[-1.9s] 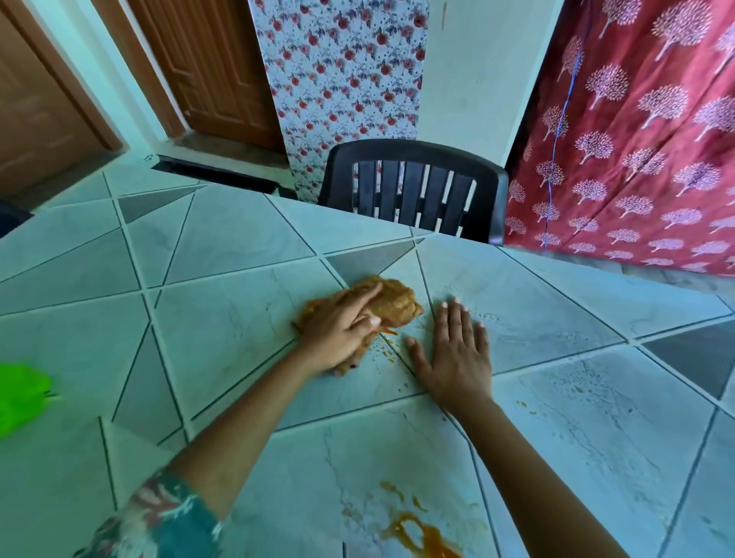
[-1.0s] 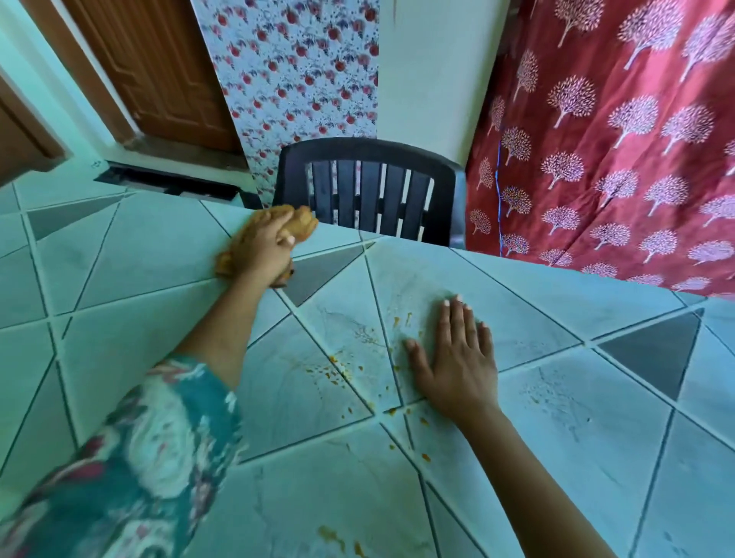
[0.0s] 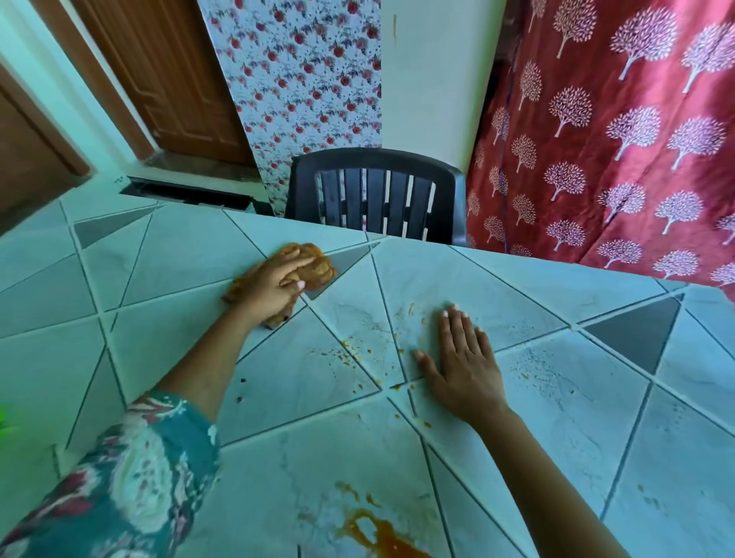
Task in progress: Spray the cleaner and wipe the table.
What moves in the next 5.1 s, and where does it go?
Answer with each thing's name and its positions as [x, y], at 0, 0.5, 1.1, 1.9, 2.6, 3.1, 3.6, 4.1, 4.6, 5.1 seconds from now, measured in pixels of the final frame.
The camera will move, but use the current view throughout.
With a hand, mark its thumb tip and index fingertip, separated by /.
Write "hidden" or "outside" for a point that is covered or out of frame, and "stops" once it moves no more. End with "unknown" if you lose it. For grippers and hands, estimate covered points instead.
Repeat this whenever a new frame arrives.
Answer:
orange-brown cleaning cloth: [283, 280] [238, 328] [231, 353] [283, 500] [194, 448] [201, 529] [124, 533] outside outside outside
left hand: [302, 283]/[312, 255] [264, 322]/[260, 294] [258, 347]/[259, 317] [327, 533]/[339, 464] [230, 440]/[218, 390] [206, 509]/[213, 466] [200, 534]/[193, 469] outside/[241, 524] outside outside
right hand: [427, 351]/[448, 307] [428, 404]/[453, 350] [429, 414]/[451, 362] [425, 459]/[452, 397] [423, 468]/[452, 408] [415, 479]/[445, 426] [399, 471]/[424, 417] [397, 468]/[423, 416] [393, 472]/[423, 417] outside/[249, 492]

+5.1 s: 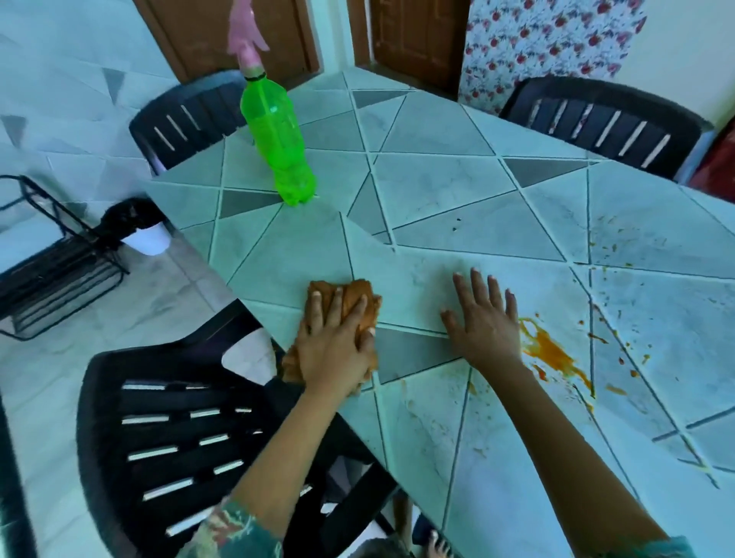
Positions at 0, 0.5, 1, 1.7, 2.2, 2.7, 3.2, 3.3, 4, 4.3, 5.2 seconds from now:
orange-brown cleaning cloth: [333, 329] [291, 318] [279, 274] [398, 361] [405, 357] [419, 321] [412, 304] [451, 308] [540, 354] [453, 294] [532, 347]
left hand: [369, 330]/[360, 293] [321, 315]/[313, 284] [310, 274]/[306, 248] [432, 378]/[434, 338] [437, 375]/[441, 337] [451, 334]/[455, 300] [440, 311]/[442, 279] [483, 321]/[487, 287] [559, 372]/[568, 351] [484, 302]/[479, 271] [557, 368]/[558, 340]
right hand: [446, 308]/[459, 272] [436, 321]/[448, 288] [441, 343]/[450, 309] [488, 414]/[486, 359] [507, 439]/[516, 385] [524, 475]/[546, 415] [602, 453]/[631, 410] [609, 447]/[636, 404] [645, 398]/[665, 362] [668, 392]/[687, 356] [680, 365]/[704, 336]

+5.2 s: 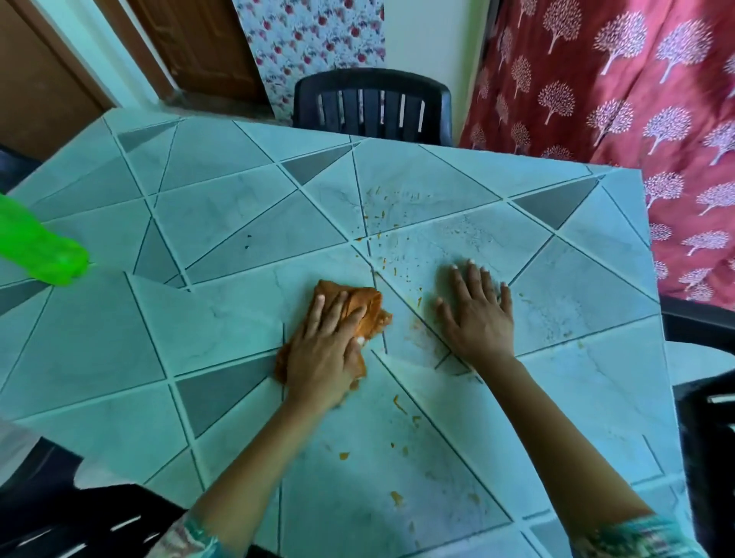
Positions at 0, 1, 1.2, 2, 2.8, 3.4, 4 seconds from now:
orange-brown cleaning cloth: [335, 329] [374, 259] [309, 249] [331, 191] [406, 198] [436, 184] [475, 168]
left hand: [357, 339]/[358, 312] [397, 273]/[405, 258] [330, 249]/[333, 231] [353, 191]/[349, 170] [426, 209]/[436, 188] [455, 198]/[465, 177] [495, 180]/[506, 164]
right hand: [440, 296]/[456, 263] [442, 268]/[455, 239] [440, 254]/[452, 227] [441, 242]/[457, 217] [441, 241]/[459, 216] [459, 249]/[485, 226] [487, 260]/[520, 238]

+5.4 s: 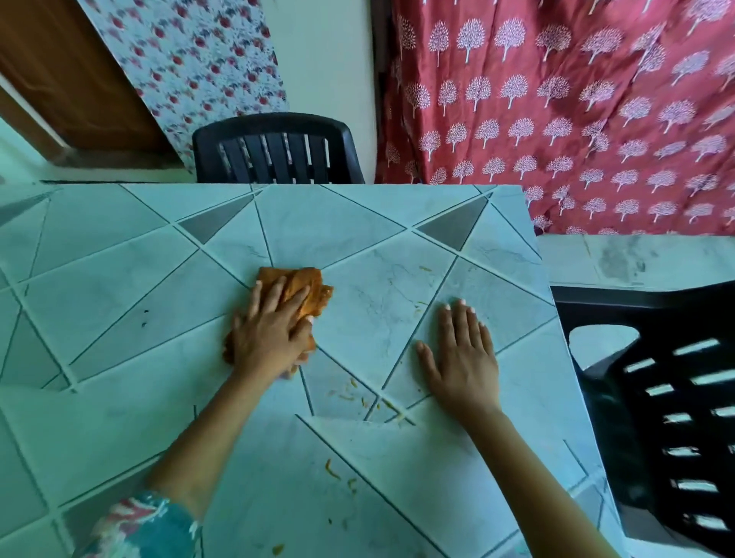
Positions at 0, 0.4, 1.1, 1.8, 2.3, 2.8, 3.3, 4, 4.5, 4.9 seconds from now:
orange-brown cleaning cloth: [279, 313] [340, 346] [218, 419] [233, 389] [203, 440] [155, 489] [277, 529] outside outside outside
left hand: [309, 321]/[304, 294] [366, 365]/[370, 331] [243, 420]/[240, 384] [267, 383]/[258, 348] [235, 441]/[234, 395] [184, 486]/[195, 443] outside/[316, 512] outside outside outside/[327, 514]
right hand: [420, 339]/[449, 309] [405, 361]/[432, 317] [397, 378]/[421, 330] [411, 416]/[430, 358] [421, 464]/[444, 399] [419, 487]/[447, 422] [420, 522]/[450, 448] [418, 527]/[448, 451] [431, 541]/[443, 455] outside/[501, 465]

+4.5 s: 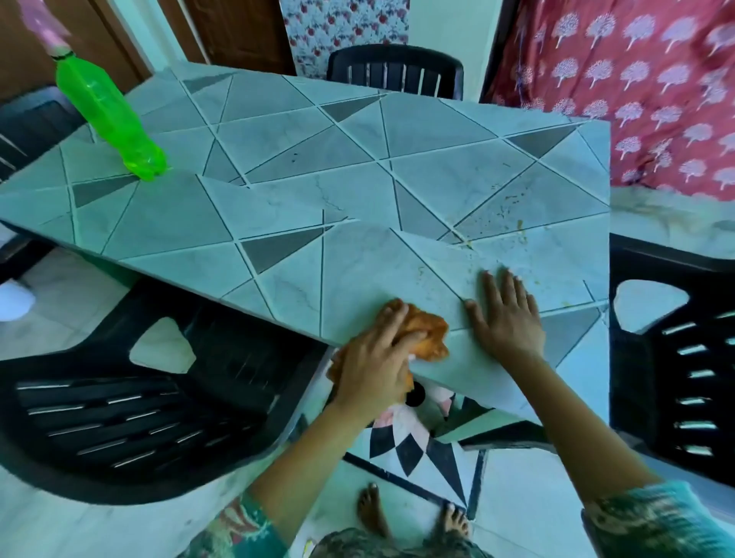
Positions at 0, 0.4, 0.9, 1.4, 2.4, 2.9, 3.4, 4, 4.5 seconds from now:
orange-brown cleaning cloth: [390, 345] [382, 296] [358, 284] [366, 255] [455, 237] [486, 220] [479, 179] [500, 167] [477, 142]
left hand: [404, 355]/[420, 336] [395, 293]/[407, 268] [374, 279]/[376, 253] [382, 256]/[384, 233] [467, 248]/[484, 234] [505, 235]/[509, 223] [497, 184]/[497, 169] [517, 173]/[521, 159] [496, 143]/[494, 127]
right hand: [471, 300]/[490, 269] [517, 314]/[531, 279] [530, 301]/[548, 269] [526, 264]/[551, 237] [533, 243]/[546, 221] [551, 219]/[570, 203] [553, 206]/[577, 194] [560, 189]/[584, 178] [560, 187]/[586, 173]

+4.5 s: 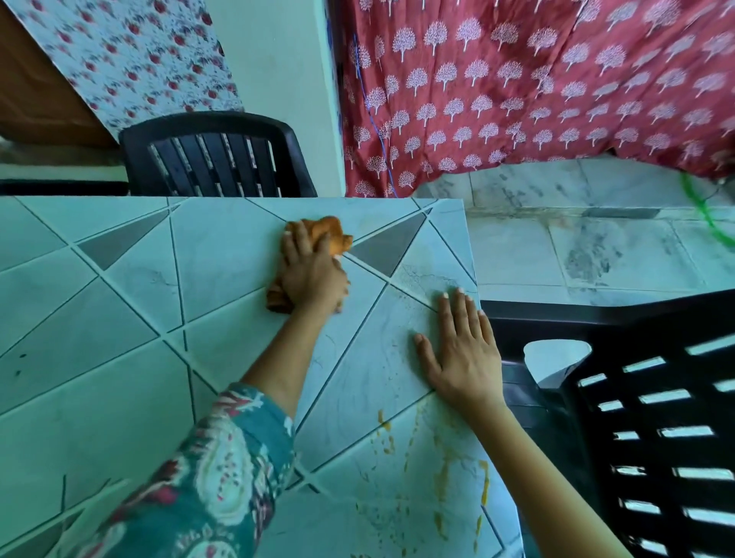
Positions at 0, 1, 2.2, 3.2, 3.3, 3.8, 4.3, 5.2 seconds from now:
orange-brown cleaning cloth: [309, 260] [341, 249] [311, 237] [397, 329] [333, 299] [407, 385] [453, 368] [293, 403]
left hand: [333, 259]/[327, 234] [363, 253]/[368, 233] [340, 231]/[336, 212] [415, 351]/[434, 332] [362, 309]/[374, 286] [438, 409]/[452, 371] [488, 388]/[502, 358] [323, 399]/[305, 340]
right hand: [420, 331]/[449, 291] [419, 326]/[448, 292] [429, 378]/[461, 349] [434, 424]/[468, 387] [434, 425]/[469, 386] [440, 490]/[484, 443] [447, 544]/[490, 474] outside/[498, 498]

